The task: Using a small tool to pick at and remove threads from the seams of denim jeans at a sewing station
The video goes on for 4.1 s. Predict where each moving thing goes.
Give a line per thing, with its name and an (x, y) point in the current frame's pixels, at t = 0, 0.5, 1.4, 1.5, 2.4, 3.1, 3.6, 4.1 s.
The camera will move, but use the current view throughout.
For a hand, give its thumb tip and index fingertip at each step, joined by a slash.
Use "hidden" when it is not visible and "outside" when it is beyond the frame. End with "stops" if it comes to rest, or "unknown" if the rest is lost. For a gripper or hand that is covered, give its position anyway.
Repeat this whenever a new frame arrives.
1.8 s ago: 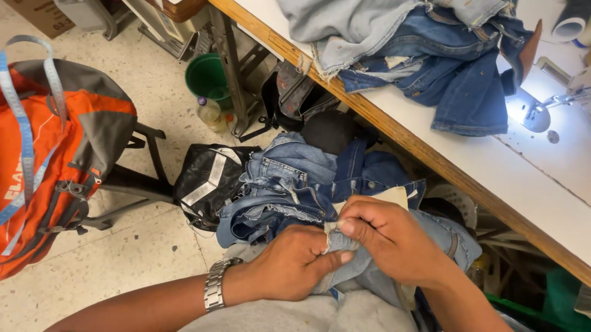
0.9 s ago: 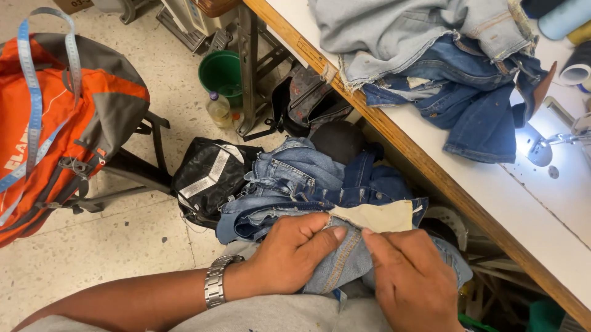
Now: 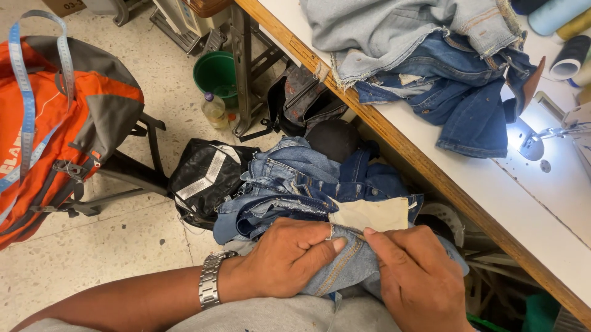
small flat metal blade: (356, 231) (351, 238) (365, 241) (365, 242) (359, 222) (379, 214) (363, 234) (361, 243)
left hand: (341, 241)/(311, 255) (346, 254)/(317, 265) (340, 246)/(306, 258) (341, 248)/(309, 260) (337, 244)/(314, 256) (355, 238)/(348, 244) (349, 242)/(334, 254) (349, 259)/(328, 268)
right hand: (389, 243)/(369, 231) (374, 250)/(365, 242) (390, 257)/(377, 244) (395, 258)/(378, 245) (354, 234)/(356, 217) (389, 230)/(385, 218) (384, 249)/(376, 236) (383, 261)/(375, 248)

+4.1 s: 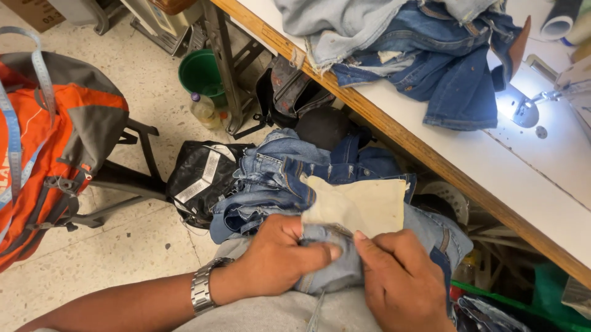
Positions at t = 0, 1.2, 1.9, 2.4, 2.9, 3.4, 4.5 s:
small flat metal blade: (346, 231) (351, 241) (354, 242) (351, 238) (364, 250) (348, 241) (372, 213)
left hand: (336, 249)/(314, 260) (340, 256)/(322, 263) (332, 251)/(306, 252) (333, 252)/(316, 255) (328, 252)/(312, 258) (327, 253)/(301, 256) (333, 250)/(315, 247)
right hand: (369, 248)/(360, 235) (371, 253)/(362, 244) (372, 256)/(366, 246) (376, 246)/(363, 240) (386, 266)/(377, 254) (372, 253)/(363, 245) (341, 215)/(337, 225)

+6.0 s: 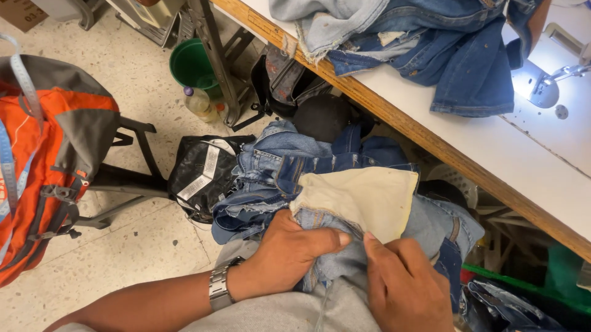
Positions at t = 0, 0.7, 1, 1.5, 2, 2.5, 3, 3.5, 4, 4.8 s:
blue jeans with cream pocket lining: (345, 214) (355, 219) (345, 205) (334, 209) (337, 206) (340, 204) (342, 217) (350, 207) (347, 208) (352, 207)
small flat metal blade: (358, 231) (348, 217) (344, 211) (339, 203) (339, 204) (349, 218) (341, 200) (365, 197) (352, 214) (358, 214)
left hand: (347, 238)/(334, 238) (337, 207)/(334, 209) (336, 200)/(329, 208) (329, 207)/(332, 201) (331, 208)/(336, 198) (330, 210)/(336, 199) (328, 226)/(319, 222) (349, 215)/(353, 209) (347, 223)/(351, 214) (349, 225)/(353, 217)
right hand: (372, 246)/(370, 238) (333, 205)/(325, 199) (381, 204)/(381, 187) (355, 214)/(350, 203) (352, 216)/(349, 207) (365, 236)/(360, 225) (339, 209)/(339, 201) (377, 209)/(370, 195) (372, 231)/(366, 217) (380, 227)/(368, 221)

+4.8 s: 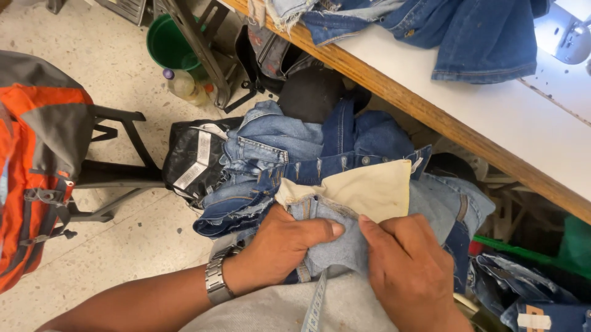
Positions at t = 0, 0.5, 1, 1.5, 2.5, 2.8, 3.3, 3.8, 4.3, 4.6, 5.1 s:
blue jeans with cream pocket lining: (345, 207) (339, 210) (349, 206) (346, 207) (350, 206) (352, 206) (333, 206) (347, 199) (345, 201) (347, 201) (350, 204)
small flat metal blade: (353, 214) (356, 205) (385, 191) (361, 216) (378, 230) (367, 225) (375, 189) (388, 223) (371, 221) (378, 232) (390, 217)
left hand: (343, 229)/(347, 217) (332, 249)/(313, 242) (364, 226)/(368, 205) (361, 228)/(365, 207) (361, 233)/(363, 219) (361, 236)/(365, 212) (347, 236)/(339, 216) (365, 220)/(363, 206) (359, 234)/(348, 248) (365, 237)/(364, 225) (368, 246)/(374, 230)
right hand: (378, 228)/(365, 222) (345, 217)/(350, 193) (372, 205)/(379, 177) (382, 234)/(376, 221) (405, 247)/(392, 234) (378, 234)/(378, 219) (338, 195)/(345, 172) (402, 238)/(397, 217) (391, 238)/(384, 224) (400, 249)/(391, 240) (367, 231)/(378, 194)

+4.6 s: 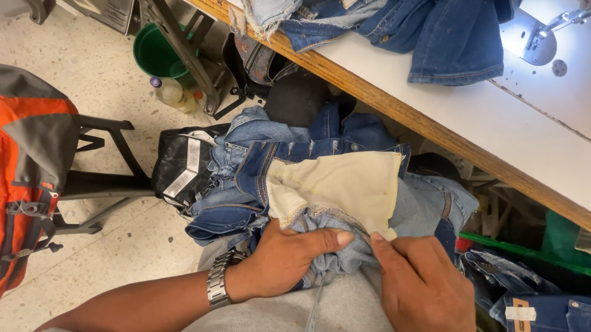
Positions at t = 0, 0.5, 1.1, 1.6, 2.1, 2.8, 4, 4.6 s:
blue jeans with cream pocket lining: (332, 201) (335, 203) (316, 212) (323, 202) (325, 203) (328, 202) (330, 206) (333, 208)
small flat metal blade: (364, 231) (374, 215) (272, 178) (389, 189) (342, 218) (337, 216) (341, 230) (361, 210)
left hand: (350, 235)/(350, 224) (353, 244)/(359, 228) (328, 224)/(332, 217) (308, 228)/(331, 220) (319, 232)/(332, 227) (331, 235)/(334, 237) (336, 239)/(337, 222) (337, 242)/(343, 223)
right hand: (385, 246)/(376, 237) (352, 229)/(362, 193) (273, 203)/(255, 190) (380, 207)/(376, 169) (365, 237)/(357, 217) (359, 237)/(350, 220) (370, 255)/(357, 234) (344, 222)/(352, 209)

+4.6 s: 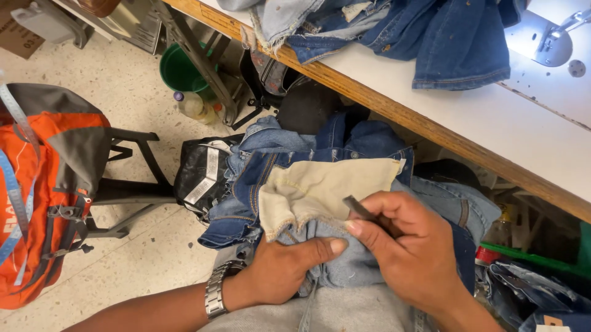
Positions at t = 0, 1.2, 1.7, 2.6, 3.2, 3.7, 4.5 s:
small flat metal blade: (366, 213) (376, 238) (374, 223) (372, 235) (366, 232) (373, 242) (384, 279)
left hand: (341, 243)/(349, 226) (337, 257)/(357, 243) (361, 246)/(366, 235) (361, 234)/(363, 214) (360, 236)/(362, 236) (357, 241)/(362, 224) (287, 228)/(290, 215)
right hand: (349, 225)/(357, 212) (392, 253)/(385, 244) (367, 234)/(372, 210) (390, 253)/(385, 234) (394, 247)/(379, 235) (395, 258)/(383, 246) (364, 262)/(362, 249)

